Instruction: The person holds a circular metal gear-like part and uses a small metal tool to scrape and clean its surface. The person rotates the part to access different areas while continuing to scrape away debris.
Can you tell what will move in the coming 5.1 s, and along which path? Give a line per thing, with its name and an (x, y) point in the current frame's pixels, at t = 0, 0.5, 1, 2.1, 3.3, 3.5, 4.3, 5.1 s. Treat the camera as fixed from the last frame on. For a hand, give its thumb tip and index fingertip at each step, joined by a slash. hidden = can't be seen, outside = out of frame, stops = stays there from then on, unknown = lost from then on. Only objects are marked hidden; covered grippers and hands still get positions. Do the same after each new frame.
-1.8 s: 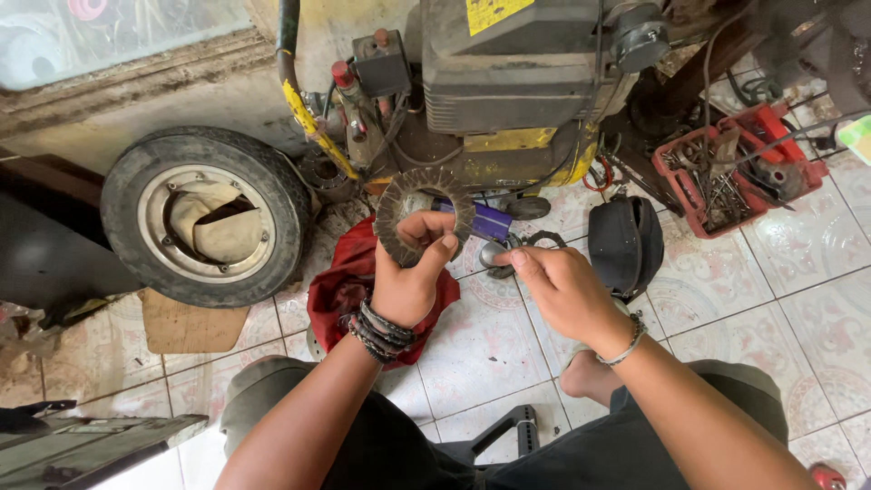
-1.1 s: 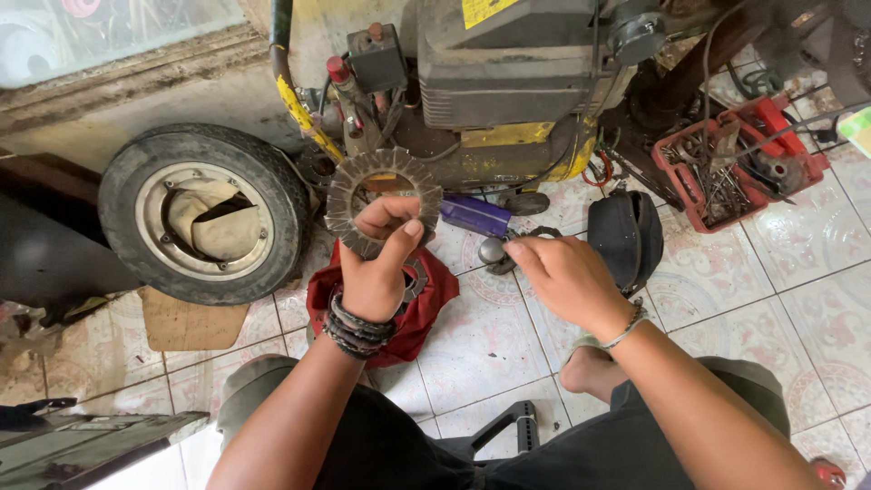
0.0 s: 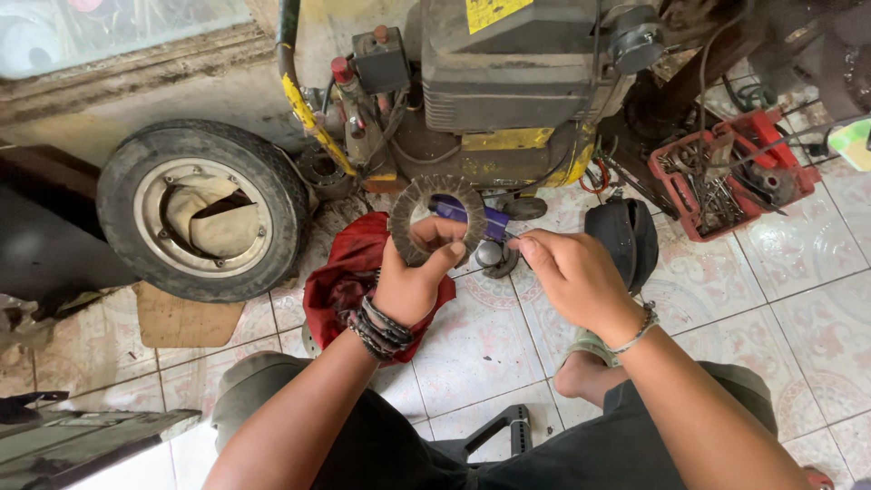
toothed ring-shaped clutch plate: (437, 223) (432, 215) (443, 222) (499, 214) (480, 207) (471, 196) (447, 185) (442, 183)
thin metal hacksaw blade: (517, 237) (516, 239) (519, 240) (560, 253) (524, 252) (513, 252) (499, 247) (494, 241)
left hand: (461, 243)/(470, 238) (466, 238)/(468, 219) (475, 254)/(474, 229) (498, 264)/(502, 272) (474, 244)/(484, 258) (464, 235)/(474, 251) (449, 226)/(461, 247) (447, 222)/(459, 243)
right hand: (527, 240)/(516, 256) (522, 239)/(509, 257) (529, 240)/(512, 253) (532, 232)/(541, 252) (513, 258)/(514, 258) (519, 263)/(503, 254) (512, 262)/(492, 238) (508, 257)/(486, 232)

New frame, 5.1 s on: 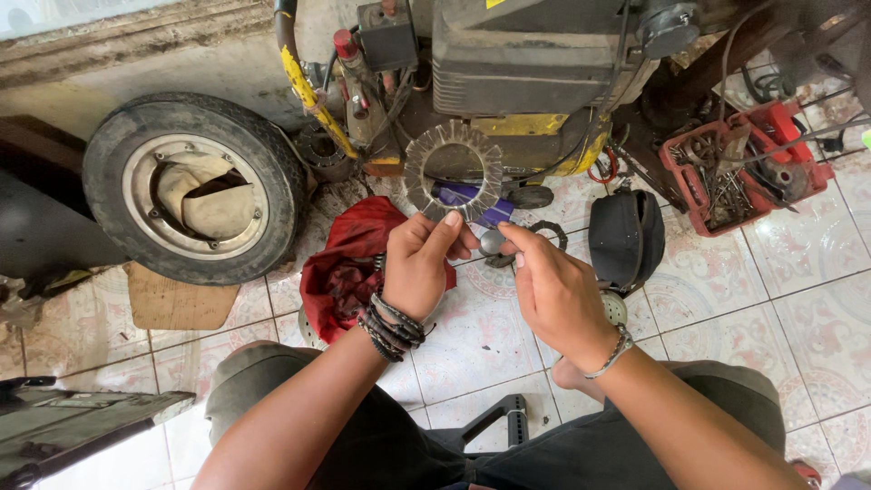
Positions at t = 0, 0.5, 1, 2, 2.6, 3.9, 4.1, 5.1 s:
toothed ring-shaped clutch plate: (453, 173) (474, 188) (473, 189) (435, 165) (456, 176) (445, 168) (462, 181) (439, 165)
left hand: (456, 214)/(468, 237) (475, 229)/(488, 253) (474, 230)/(488, 255) (440, 207)/(455, 226) (455, 219)/(467, 240) (445, 213)/(460, 233) (461, 224)/(473, 243) (442, 213)/(455, 231)

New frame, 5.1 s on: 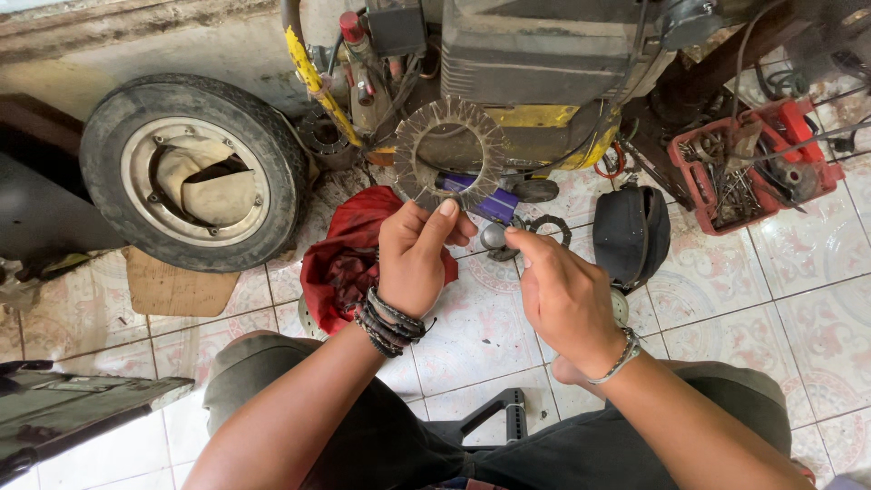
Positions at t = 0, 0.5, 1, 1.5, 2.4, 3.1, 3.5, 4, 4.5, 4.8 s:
toothed ring-shaped clutch plate: (449, 154) (454, 160) (447, 154) (446, 151) (458, 162) (458, 164) (461, 167) (457, 164) (470, 172) (451, 162)
left hand: (450, 204)/(463, 223) (454, 208)/(469, 227) (449, 204)/(462, 221) (447, 202)/(463, 219) (459, 208)/(474, 228) (458, 212)/(474, 231) (462, 215)/(475, 231) (457, 213)/(472, 227) (469, 218)/(483, 238) (454, 210)/(469, 228)

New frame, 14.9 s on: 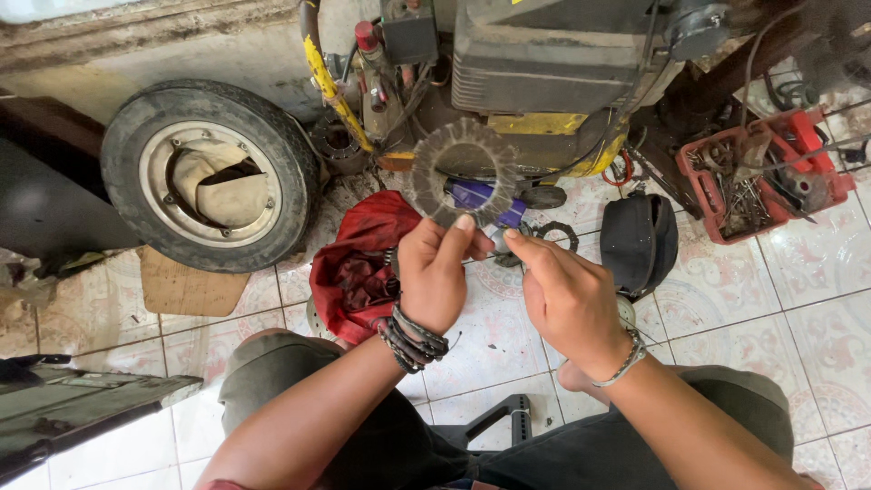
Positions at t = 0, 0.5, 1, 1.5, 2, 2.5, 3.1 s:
toothed ring-shaped clutch plate: (464, 174) (475, 178) (469, 177) (468, 174) (482, 184) (455, 168) (464, 171)
left hand: (464, 220)/(479, 236) (472, 222)/(485, 238) (470, 221)/(485, 239) (467, 216)/(484, 236) (481, 227)/(495, 246) (457, 212)/(472, 230) (463, 213)/(478, 228)

